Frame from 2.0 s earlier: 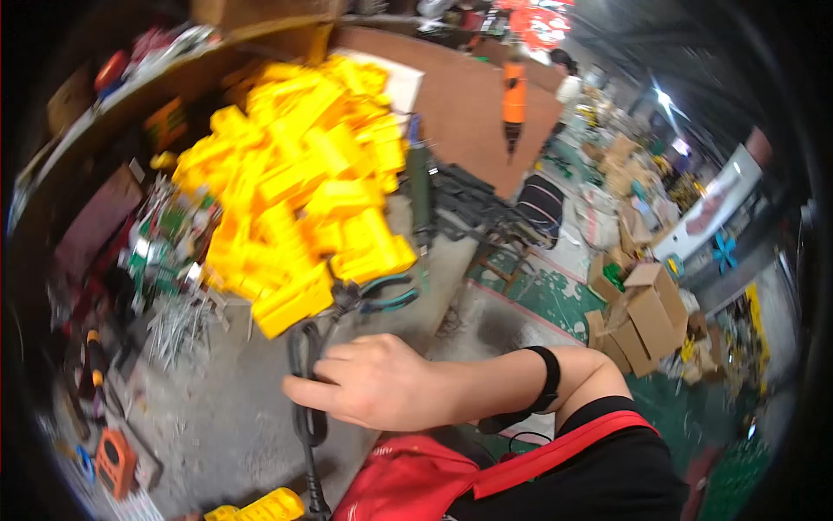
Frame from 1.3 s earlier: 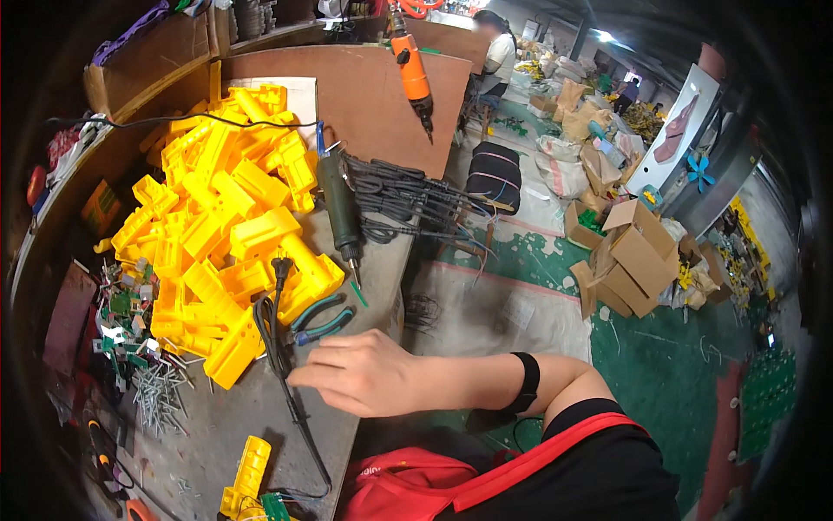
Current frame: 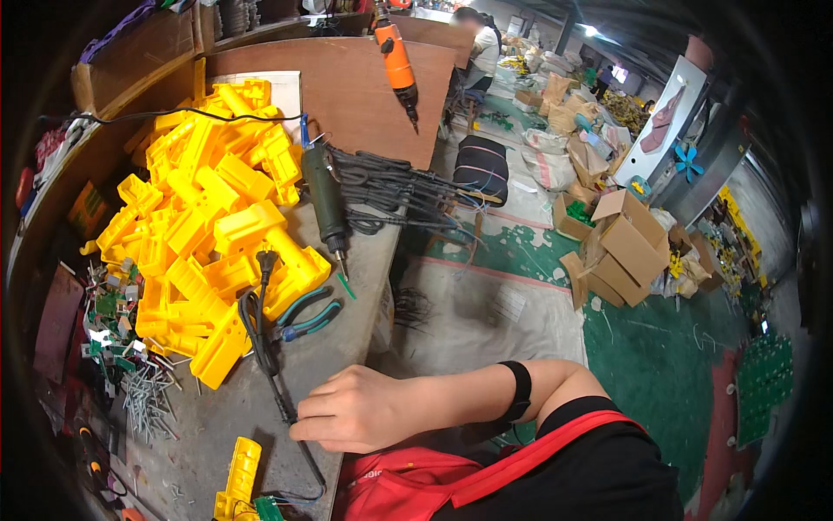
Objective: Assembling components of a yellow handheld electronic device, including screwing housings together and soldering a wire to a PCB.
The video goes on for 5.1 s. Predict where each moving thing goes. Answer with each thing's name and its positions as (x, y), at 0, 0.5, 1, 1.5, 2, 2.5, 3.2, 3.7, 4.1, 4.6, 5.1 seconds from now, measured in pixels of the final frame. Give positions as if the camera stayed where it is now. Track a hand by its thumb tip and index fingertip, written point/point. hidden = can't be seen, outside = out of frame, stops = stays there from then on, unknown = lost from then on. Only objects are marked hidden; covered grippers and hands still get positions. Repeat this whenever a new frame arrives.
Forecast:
left hand: outside outside/(357, 516) (358, 510)/(368, 484) outside unknown
right hand: (325, 440)/(302, 430) (317, 445)/(317, 437) (328, 461)/(311, 456) (340, 333)/(325, 335) (360, 383)/(350, 386) (350, 454)/(330, 463) (388, 468)/(375, 476) outside unknown

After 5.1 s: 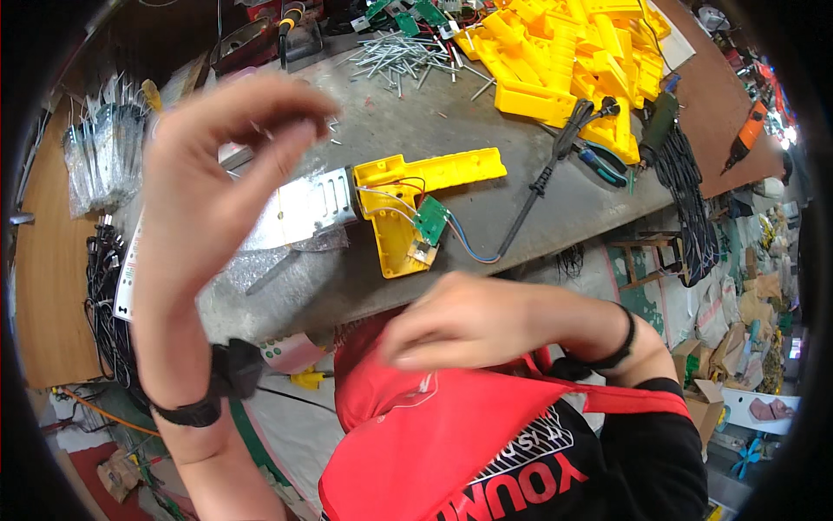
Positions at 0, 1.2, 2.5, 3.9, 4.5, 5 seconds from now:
yellow tool housing with wrapped metal blade: (388, 195) (385, 198) (397, 210) stops
green circuit board: (431, 220) (425, 196) hidden hidden hidden hidden
left hand: (307, 135)/(334, 110) (352, 202)/(357, 182) (338, 200)/(356, 189) (344, 206)/(354, 186) (338, 203)/(350, 190) (345, 202)/(357, 192)
right hand: (402, 356)/(390, 342) (448, 263)/(426, 194) (441, 244)/(424, 226) (452, 259)/(423, 230) (449, 265)/(417, 232) (452, 265)/(426, 236)

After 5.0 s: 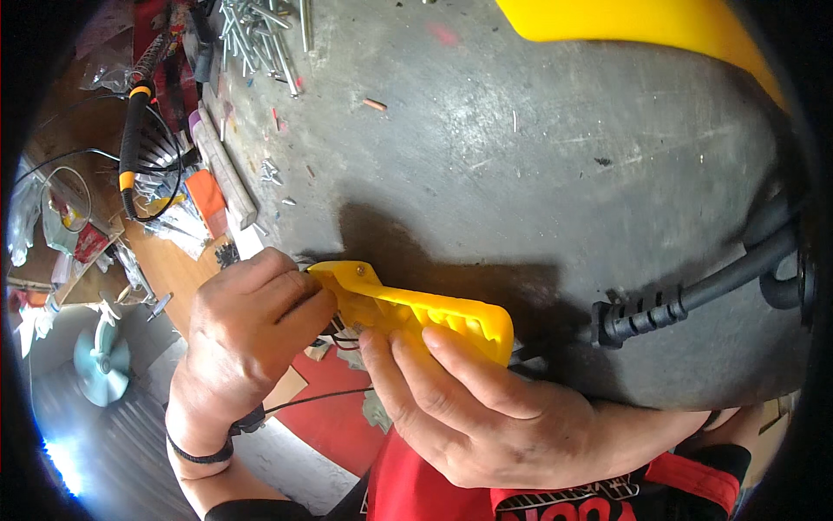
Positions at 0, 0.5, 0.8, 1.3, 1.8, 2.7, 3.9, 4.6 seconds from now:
yellow tool housing with wrapped metal blade: (384, 306) (378, 305) (379, 303) (376, 296) (383, 300) (378, 290) (378, 307) (374, 305)
left hand: (311, 324)/(321, 300) (311, 327)/(318, 304) (306, 318)/(316, 300) (311, 318)/(319, 290) (306, 317)/(316, 296) (309, 316)/(320, 297) (292, 318)/(309, 297) (306, 327)/(313, 308)
right hand: (425, 408)/(408, 357) (427, 410)/(406, 358) (430, 423)/(413, 372) (433, 420)/(406, 361) (442, 426)/(388, 363) (443, 421)/(391, 363) (466, 431)/(462, 399) (469, 412)/(471, 381)

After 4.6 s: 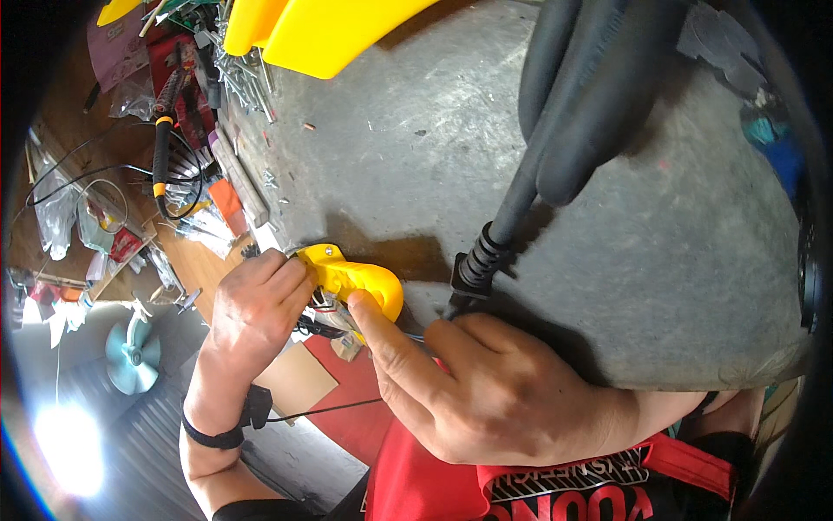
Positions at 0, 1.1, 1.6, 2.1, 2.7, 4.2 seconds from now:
yellow tool housing with wrapped metal blade: (344, 277) (343, 237) (374, 217) (337, 255) (348, 268) (333, 268)
green circuit board: (344, 320) hidden hidden (345, 271) (350, 265) (322, 288)
left hand: (299, 300)/(305, 284) (323, 284)/(318, 258) (329, 260)/(328, 249) (330, 273)/(313, 271) (327, 268)/(316, 264) (314, 276)/(307, 273)
right hand: (409, 368)/(412, 341) (375, 315)/(366, 288) (362, 331)/(368, 329) (408, 341)/(377, 314) (407, 306)/(368, 292) (375, 335)/(359, 309)

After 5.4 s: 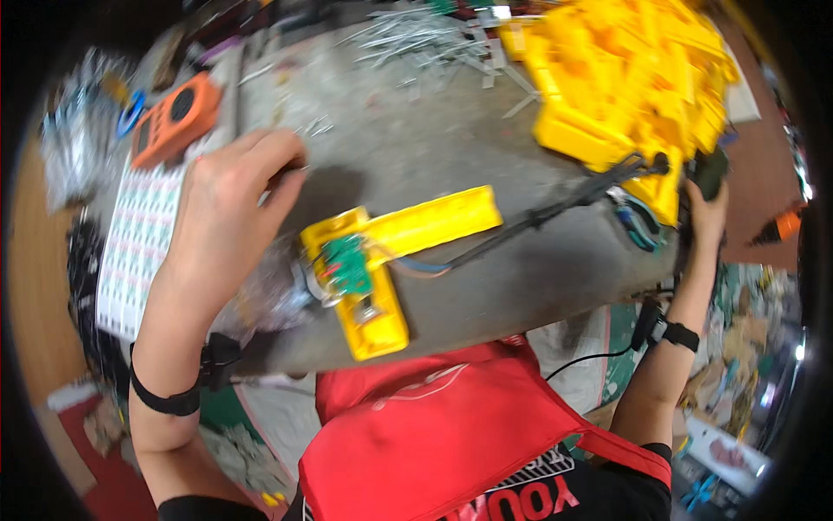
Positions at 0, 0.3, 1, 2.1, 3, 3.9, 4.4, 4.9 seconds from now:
yellow tool housing with wrapped metal blade: (351, 260) (351, 260) (349, 259) (366, 254) (370, 254) (360, 227) (405, 208) (344, 286)
green circuit board: (346, 264) (346, 264) (346, 264) (352, 256) (363, 285) hidden hidden (332, 285)
dark green electric screwdriver: (709, 172) (722, 221) (512, 246) (274, 309) (221, 337) outside (719, 180) (691, 170)
left hand: (292, 180)/(289, 167) (295, 265)/(304, 248) (354, 286)/(351, 250) (374, 337)/(371, 236) (373, 324)/(353, 230) (336, 301)/(333, 219) (326, 324)/(294, 231) (278, 321)/(269, 250)
right hand: (690, 181)/(715, 171) (769, 212)/(755, 171) (787, 305)/(690, 62) (441, 423)/(281, 99) (342, 426)/(260, 241) outside (697, 184)/(729, 187) (689, 176)/(693, 160)

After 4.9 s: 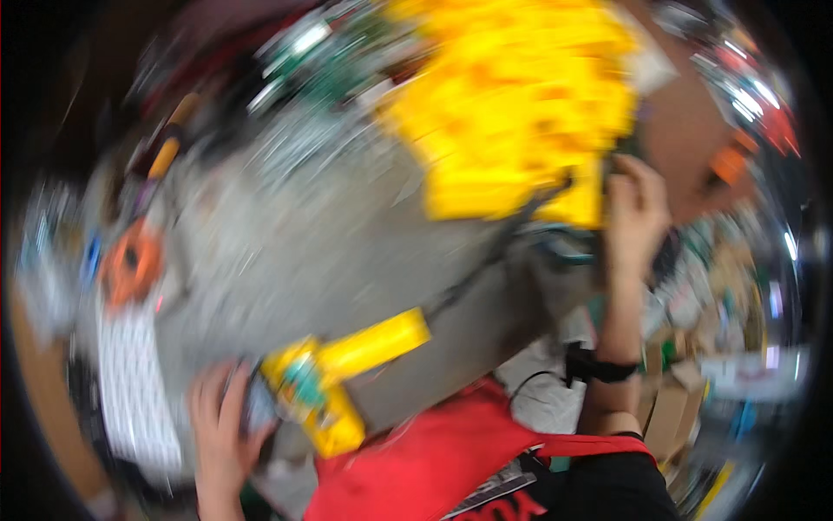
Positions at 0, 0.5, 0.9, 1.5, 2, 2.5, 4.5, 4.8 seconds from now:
yellow tool housing with wrapped metal blade: (315, 380) (301, 394) (304, 390) (301, 393) (299, 382) (303, 383) (328, 379) (343, 348)
green circuit board: (305, 383) (304, 397) (304, 392) (306, 403) (304, 391) (307, 395) hidden hidden
black power cord with plug: (510, 232) (510, 232) (510, 232) (510, 232) (510, 232) (510, 232) (519, 263) (470, 284)
left hand: (268, 423)/(241, 369) (323, 460)/(304, 435) (341, 446)/(317, 406) (323, 440)/(316, 405) (323, 441)/(317, 408) (319, 435)/(310, 402) (329, 401)/(342, 378) (321, 378)/(318, 368)
right hand: (622, 180)/(622, 162) (315, 376)/(296, 372) (295, 372)/(290, 363) (300, 387)/(292, 375) (322, 413)/(296, 395) (321, 389)/(290, 368) (427, 340)/(427, 322) (426, 175)/(430, 157)

